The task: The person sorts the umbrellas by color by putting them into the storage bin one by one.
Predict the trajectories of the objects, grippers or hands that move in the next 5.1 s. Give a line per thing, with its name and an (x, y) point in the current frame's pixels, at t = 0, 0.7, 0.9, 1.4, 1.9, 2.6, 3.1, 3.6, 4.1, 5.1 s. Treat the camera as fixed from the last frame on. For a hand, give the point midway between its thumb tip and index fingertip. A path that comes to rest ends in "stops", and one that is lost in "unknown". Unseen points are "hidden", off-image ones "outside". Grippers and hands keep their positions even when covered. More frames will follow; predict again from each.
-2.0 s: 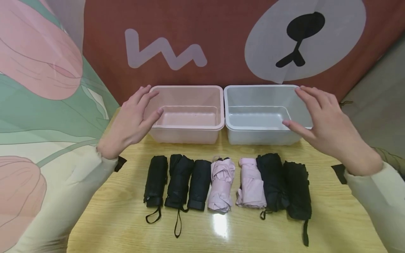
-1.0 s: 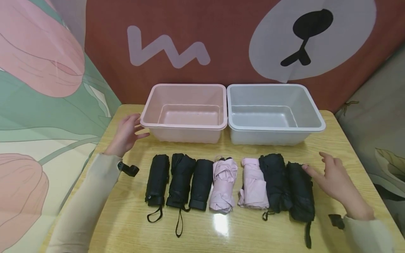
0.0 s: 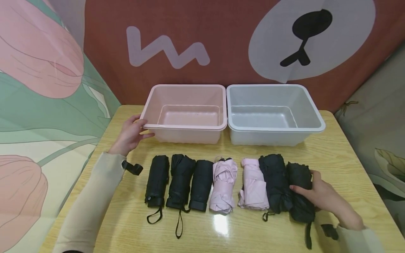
black folded umbrella: (301, 193) (309, 184) (316, 175) (322, 137) (306, 105) (273, 93) (254, 100) (251, 102) (239, 115) (239, 115)
right hand: (305, 177) (314, 168) (320, 158) (333, 128) (317, 101) (283, 89) (263, 92) (259, 96) (261, 102) (292, 145)

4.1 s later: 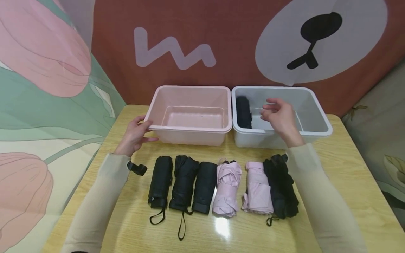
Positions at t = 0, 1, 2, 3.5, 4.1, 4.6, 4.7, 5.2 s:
loosely folded black umbrella: (281, 187) (281, 187) (281, 188) (289, 179) (298, 163) (308, 145) (310, 142) (318, 123)
right hand: (266, 105) (298, 149) (284, 175) (293, 165) (307, 148) (317, 134) (320, 131) (326, 116)

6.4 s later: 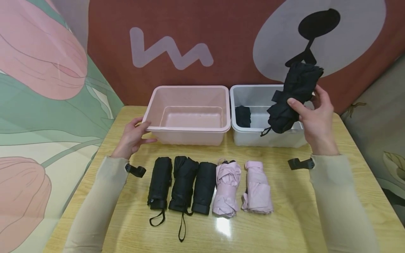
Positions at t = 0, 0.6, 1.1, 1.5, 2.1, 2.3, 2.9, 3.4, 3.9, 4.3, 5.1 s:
loosely folded black umbrella: (294, 98) (291, 99) (287, 99) (282, 102) (278, 118) stops
right hand: (303, 91) (301, 92) (297, 91) (294, 94) (300, 99) (308, 100) (312, 113) (276, 151) (259, 178) (256, 182) (260, 181)

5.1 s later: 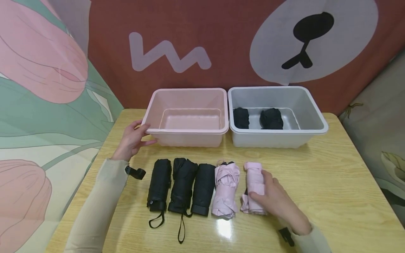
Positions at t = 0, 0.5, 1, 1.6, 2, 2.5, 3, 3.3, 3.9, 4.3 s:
pink folded umbrella: (255, 188) (259, 181) (264, 170) (270, 151) (269, 136) (262, 120) (252, 106) (245, 103) (231, 104) (225, 106)
right hand: (258, 182) (264, 176) (269, 166) (275, 150) (274, 135) (266, 121) (255, 108) (247, 106) (235, 105) (230, 106)

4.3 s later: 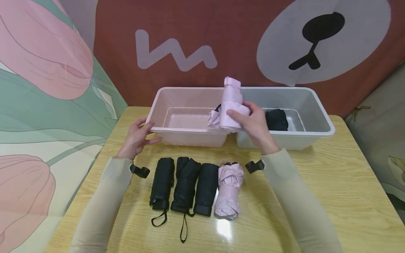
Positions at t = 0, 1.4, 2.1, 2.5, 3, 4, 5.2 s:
pink folded umbrella: (231, 105) (209, 121) stops
crumpled pink folded umbrella: (229, 190) (229, 190) (229, 190) (229, 190) (228, 191) (230, 186) (242, 139)
right hand: (236, 106) (250, 120) (243, 170) (236, 179) (233, 179) (236, 177) (246, 141)

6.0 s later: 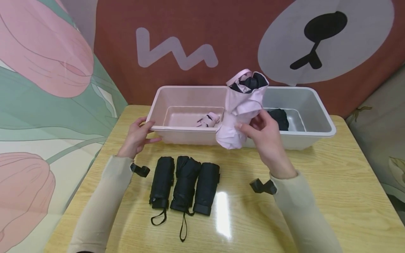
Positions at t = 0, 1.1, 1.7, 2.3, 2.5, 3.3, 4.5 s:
crumpled pink folded umbrella: (240, 110) (214, 105) (208, 104) (206, 103) (206, 102) (187, 117) (187, 117)
right hand: (243, 115) (218, 106) (214, 105) (213, 104) (213, 103) (219, 109) (216, 156)

